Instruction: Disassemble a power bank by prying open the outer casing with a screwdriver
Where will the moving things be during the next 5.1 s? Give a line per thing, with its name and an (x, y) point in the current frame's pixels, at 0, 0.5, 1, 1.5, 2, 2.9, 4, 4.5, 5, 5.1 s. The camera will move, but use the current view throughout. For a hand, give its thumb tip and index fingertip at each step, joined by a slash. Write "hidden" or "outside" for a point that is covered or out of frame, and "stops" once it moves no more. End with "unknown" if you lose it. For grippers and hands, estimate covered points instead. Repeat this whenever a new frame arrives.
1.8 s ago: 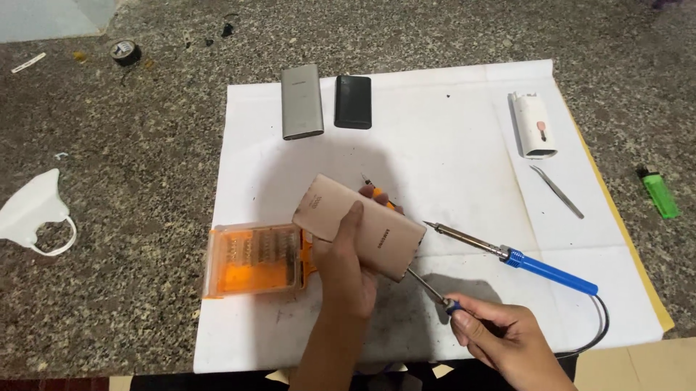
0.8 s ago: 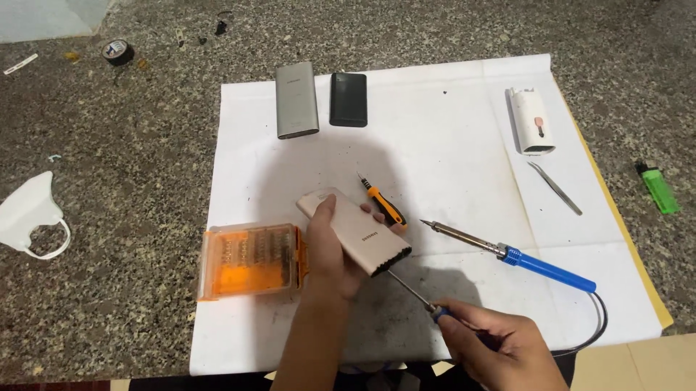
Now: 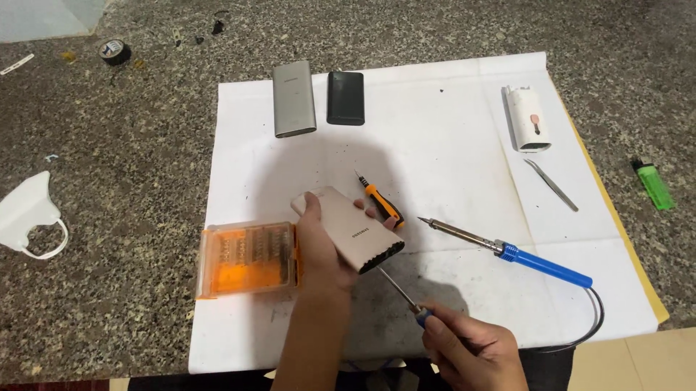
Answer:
rose gold power bank: (348, 228) (348, 225) (346, 227) (355, 226) (289, 184) (233, 98) (378, 218) stops
blue-handled screwdriver: (423, 316) (420, 316) (418, 317) (420, 323) (480, 293) (497, 288) (553, 241) (499, 222) (486, 212) (486, 211)
left hand: (310, 193)/(349, 199) (311, 188)/(350, 195) (307, 192)/(339, 189) (320, 185)/(355, 190) (270, 138)/(273, 146) (265, 102)/(197, 63) (374, 206)/(368, 168) (370, 209)/(368, 171) (367, 198)/(366, 170) (366, 197)/(367, 169)
right hand: (431, 323)/(417, 302) (427, 325)/(418, 305) (425, 325)/(413, 306) (423, 332)/(413, 313) (481, 302)/(479, 286) (492, 294)/(488, 276) (584, 263)/(575, 248) (554, 213)/(543, 213) (543, 201)/(588, 214) (544, 207)/(586, 212)

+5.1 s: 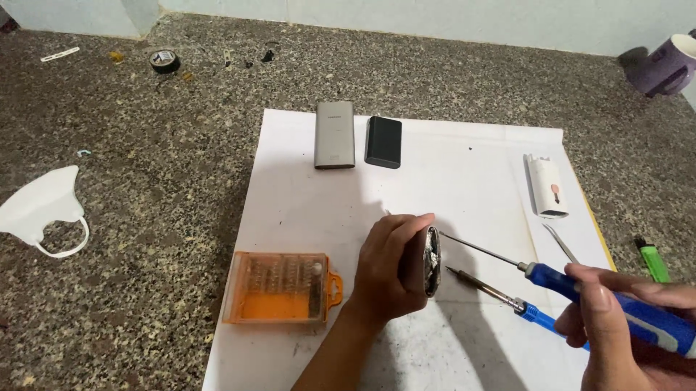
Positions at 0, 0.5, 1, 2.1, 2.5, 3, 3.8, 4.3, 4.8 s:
rose gold power bank: (423, 261) (394, 249) (369, 236) (419, 260) (454, 318) (441, 317) (418, 313) stops
blue-handled screwdriver: (549, 278) (528, 250) (532, 246) (547, 251) (587, 331) (532, 333) (552, 296) (435, 245) (446, 310)
orange and black precision screwdriver: (420, 249) (420, 249) (420, 249) (420, 249) (420, 249) (420, 249) (420, 249) (410, 245) (401, 304)
blue-handled soldering iron: (529, 312) (529, 312) (529, 312) (529, 312) (529, 312) (531, 327) (538, 275) stops
left hand: (421, 244)/(428, 218) (412, 243)/(404, 210) (384, 230)/(376, 199) (453, 279)/(422, 218) outside/(505, 324) outside/(482, 314) (326, 340)/(317, 240) (229, 290)/(178, 222) (188, 314)/(163, 306)
right hand: (600, 281)/(643, 293) (552, 257)/(566, 250) (437, 278)/(448, 249) (548, 263)/(554, 252) (590, 340)/(599, 326) (525, 339)/(555, 327) (537, 278)/(543, 280) (406, 254)/(422, 257) (397, 324)/(401, 307)

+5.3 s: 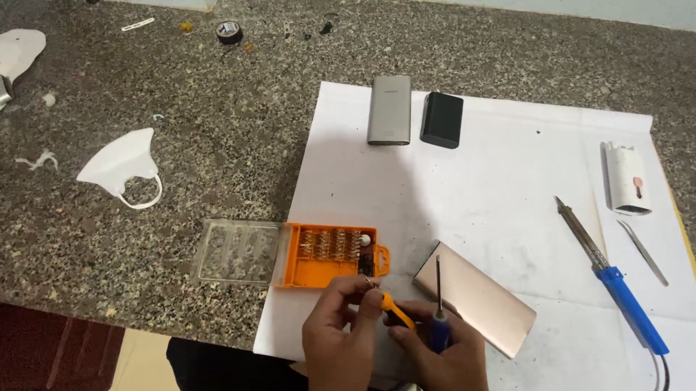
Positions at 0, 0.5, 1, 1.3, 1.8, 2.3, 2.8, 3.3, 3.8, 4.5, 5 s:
blue-handled screwdriver: (439, 323) (439, 330) (442, 331) (436, 334) (433, 334) stops
orange and black precision screwdriver: (396, 311) (393, 319) (394, 317) (392, 321) (393, 321) (392, 322) (389, 325) (390, 325) (373, 316) (356, 271) (356, 275)
left hand: (377, 290)/(374, 284) (317, 266)/(322, 260) (269, 263)/(268, 252) (288, 262)/(303, 250) (304, 255)/(306, 249) (323, 266)/(306, 251) (319, 264)/(312, 253) (316, 273)/(306, 253) (361, 323)/(351, 307) (315, 277)/(345, 265) (323, 279)/(343, 269)
right hand: (392, 329)/(396, 305) (392, 338)/(397, 315) (393, 337)/(397, 316) (389, 340)/(394, 315) (386, 344)/(393, 318) (387, 343)/(394, 320) (386, 345)/(391, 321) (386, 343)/(392, 320) (383, 341)/(391, 311) (394, 336)/(393, 320) (397, 337)/(393, 322)

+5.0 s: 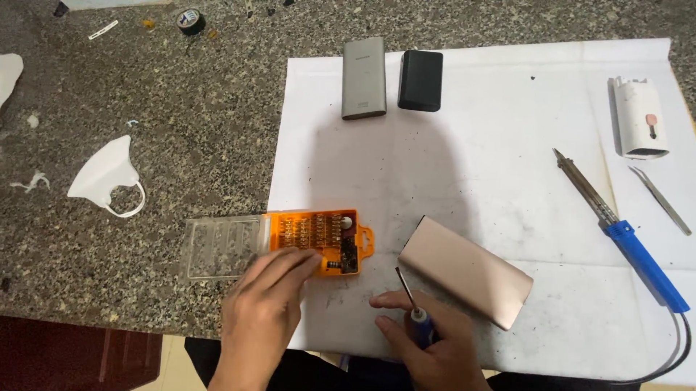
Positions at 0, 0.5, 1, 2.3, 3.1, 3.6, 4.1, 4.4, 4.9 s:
left hand: (299, 270)/(319, 257) (295, 290)/(323, 261) (310, 283)/(315, 255) (228, 268)/(175, 252) (212, 272)/(169, 257) (302, 271)/(294, 241) (331, 287)/(334, 264) (349, 298)/(336, 234) (349, 285)/(341, 203)

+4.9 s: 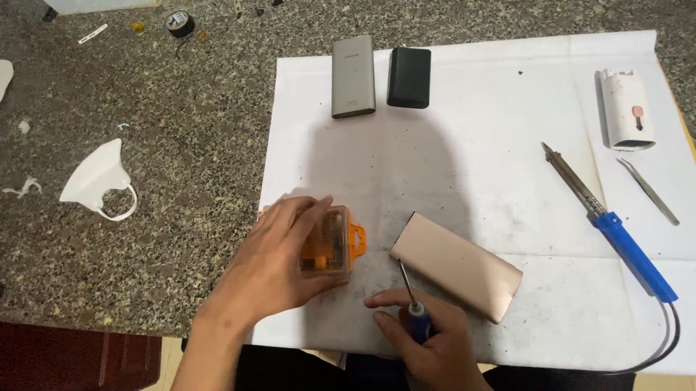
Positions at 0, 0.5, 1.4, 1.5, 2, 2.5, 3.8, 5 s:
rose gold power bank: (457, 267) (457, 267) (457, 267) (457, 267) (457, 267) (457, 267) (446, 183) (444, 186)
blue-handled screwdriver: (416, 313) (417, 311) (415, 311) (417, 310) (431, 309) (433, 308) (451, 290) (375, 305)
orange bit case with clear lid: (307, 239) (308, 235) (307, 236) (307, 239) (311, 242) (292, 180) (290, 186) (290, 186)
left hand: (341, 283)/(330, 201) (344, 279)/(333, 196) (354, 279)/(359, 215) (355, 278)/(360, 214) (358, 275)/(354, 223) (352, 195)/(326, 152) (434, 197)/(431, 173) (196, 233)/(216, 249)
right hand: (378, 315)/(372, 306) (378, 313)/(373, 305) (376, 313)/(372, 304) (379, 312)/(373, 304) (389, 313)/(382, 305) (389, 312)/(382, 305) (423, 293)/(404, 283) (357, 308)/(348, 302)

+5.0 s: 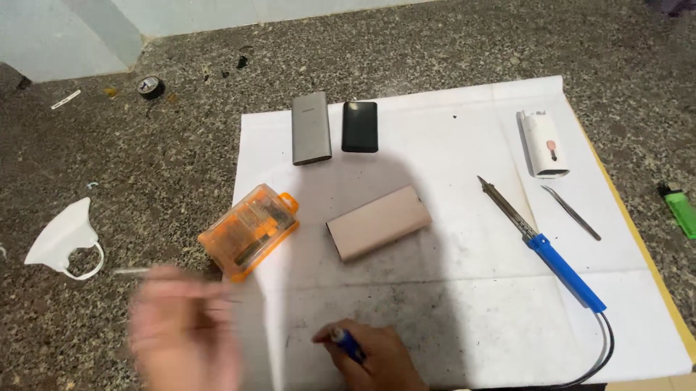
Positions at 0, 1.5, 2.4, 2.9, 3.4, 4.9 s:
blue-handled screwdriver: (346, 342) (354, 343) (405, 286) (411, 286) (422, 307) (415, 279)
left hand: (168, 286)/(186, 300) outside/(334, 341) (336, 254)/(346, 273) (365, 255)/(355, 275) (378, 284)/(368, 302) (354, 264)/(370, 277)
right hand: (329, 346)/(320, 341) (336, 344)/(332, 340) (384, 281)/(420, 304) (387, 279)/(429, 300) (396, 301)/(434, 321) (390, 281)/(420, 292)

